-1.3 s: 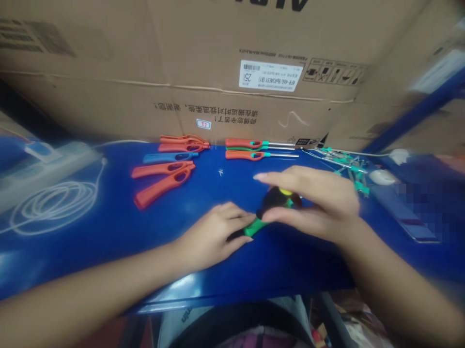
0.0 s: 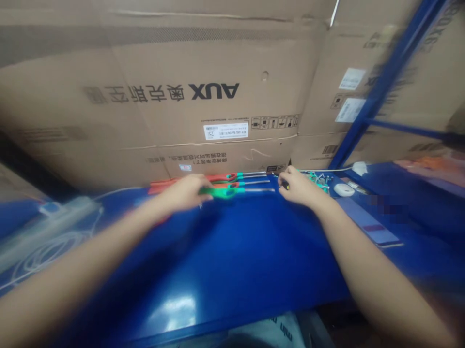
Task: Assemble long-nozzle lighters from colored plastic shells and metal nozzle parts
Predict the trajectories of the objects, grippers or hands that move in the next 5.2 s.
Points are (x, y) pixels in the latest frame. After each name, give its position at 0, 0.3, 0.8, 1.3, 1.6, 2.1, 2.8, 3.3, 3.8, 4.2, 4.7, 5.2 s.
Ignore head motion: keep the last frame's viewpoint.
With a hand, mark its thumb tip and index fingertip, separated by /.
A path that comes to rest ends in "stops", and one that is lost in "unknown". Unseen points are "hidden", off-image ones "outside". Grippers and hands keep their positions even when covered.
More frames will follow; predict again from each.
green long-nozzle lighter: (231, 192) (229, 181) stops
black and yellow screwdriver: (284, 184) (277, 185) (275, 181) (284, 196) stops
blue plastic shell half: (154, 199) (154, 199) (154, 199) (154, 199) (154, 199) hidden hidden (229, 220) (231, 233) (215, 232) (212, 228) (214, 224)
blue plastic shell half: hidden hidden hidden hidden hidden hidden hidden (226, 223) (227, 236) (212, 235) (206, 231) (213, 240)
left hand: (212, 197)/(213, 190) (220, 185)/(220, 181) (220, 186)/(222, 182) (219, 188)/(219, 182) (212, 187)/(213, 181) (176, 198)/(170, 202) (176, 196)/(171, 196) (229, 227)/(223, 229) (235, 244)/(234, 233) (208, 238)/(212, 224) (210, 239)/(213, 223) (211, 234)/(212, 225)
right hand: (282, 188)/(280, 187) (286, 206)/(280, 201) (278, 201)/(276, 198) (261, 207)/(269, 211) (254, 212)/(266, 215) (257, 219)/(259, 217) (256, 220)/(258, 216) (247, 223)/(242, 217) (248, 237)/(241, 235) (242, 241)/(239, 239) (240, 232)/(241, 233) (246, 228)/(250, 232)

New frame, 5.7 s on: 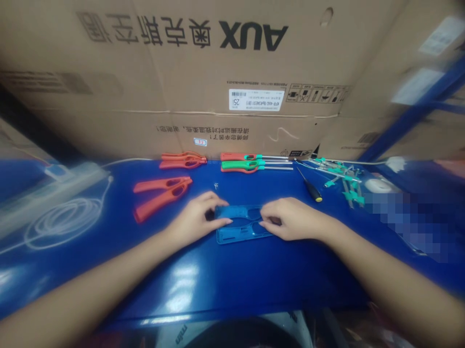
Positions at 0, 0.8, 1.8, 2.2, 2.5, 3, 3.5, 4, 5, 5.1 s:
blue plastic shell half: (238, 212) (241, 208) (231, 201) stops
blue plastic shell half: (243, 232) (242, 226) (231, 220) stops
metal nozzle with white tube: hidden hidden hidden hidden (319, 159) (270, 179) (261, 203) (257, 208) stops
left hand: (231, 220)/(230, 208) (226, 222)/(234, 215) (232, 230)/(241, 217) (230, 232)/(236, 219) (220, 229)/(225, 219) (216, 227)/(216, 215) (221, 225)/(224, 218) (225, 223)/(226, 210) (221, 218)/(228, 211) (220, 216)/(227, 209)
right hand: (264, 225)/(277, 228) (261, 220)/(258, 218) (319, 169)/(316, 168) (325, 175)/(325, 172) (324, 168)/(323, 166) (274, 187)/(276, 188) (261, 208)/(263, 207) (257, 212)/(257, 212) (262, 214)/(251, 210) (261, 214)/(253, 207)

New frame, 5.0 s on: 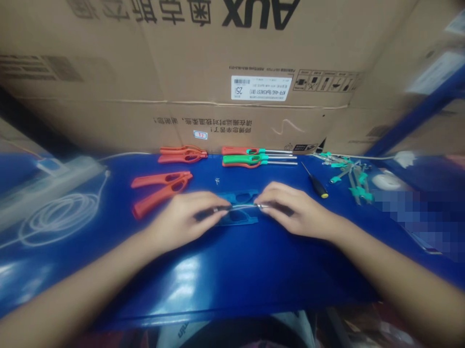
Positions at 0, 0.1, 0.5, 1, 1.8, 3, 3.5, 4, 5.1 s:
metal nozzle with white tube: (260, 205) (260, 204) (260, 218) (260, 219) (258, 212) (258, 215) (260, 218) (261, 219) (259, 223)
left hand: (223, 215)/(230, 208) (222, 213)/(229, 205) (224, 218)/(231, 215) (224, 218)/(228, 217) (226, 214)/(229, 213) (227, 212)/(229, 212) (227, 215)/(233, 214) (230, 229)/(231, 213) (230, 228)/(231, 216)
right hand: (266, 211)/(255, 206) (265, 211)/(257, 204) (263, 223)/(256, 221) (262, 223)/(255, 223) (262, 214)/(255, 215) (260, 217)/(257, 220) (261, 221)/(258, 223) (263, 221)/(259, 224) (260, 224)/(261, 226)

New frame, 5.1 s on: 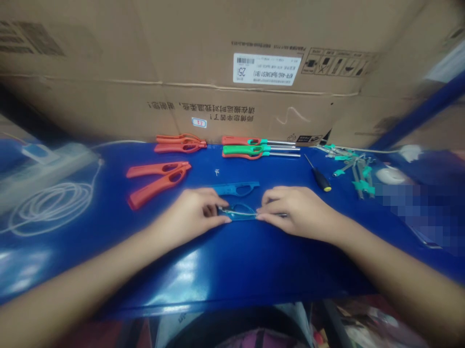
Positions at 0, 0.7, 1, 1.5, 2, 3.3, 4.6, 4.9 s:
left hand: (230, 220)/(231, 208) (227, 213)/(232, 211) (226, 213)/(233, 212) (228, 211)/(234, 211) (229, 210)/(235, 210) (225, 225)/(231, 216) (230, 221)/(245, 218) (232, 221)/(248, 218)
right hand: (261, 216)/(261, 218) (261, 214)/(251, 214) (262, 213)/(252, 217) (263, 220)/(256, 219) (261, 226)/(256, 223) (255, 222)/(248, 212) (255, 219)/(261, 221) (258, 218)/(256, 217)

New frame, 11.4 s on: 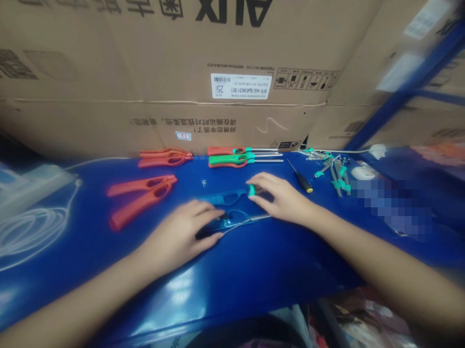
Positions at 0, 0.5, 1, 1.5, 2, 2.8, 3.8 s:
small teal plastic trigger: (251, 191) (256, 189) (254, 193) (250, 203) (241, 214) (233, 225) (233, 224)
left hand: (222, 232)/(228, 215) (219, 230)/(228, 214) (219, 230)/(229, 213) (218, 229)/(228, 219) (219, 232)/(226, 221) (220, 237)/(228, 227) (220, 236)/(230, 220)
right hand: (251, 199)/(245, 188) (256, 194)/(253, 192) (253, 186)/(255, 191) (259, 206)/(261, 206) (251, 216)/(251, 218) (243, 228)/(247, 228) (247, 229)/(247, 231)

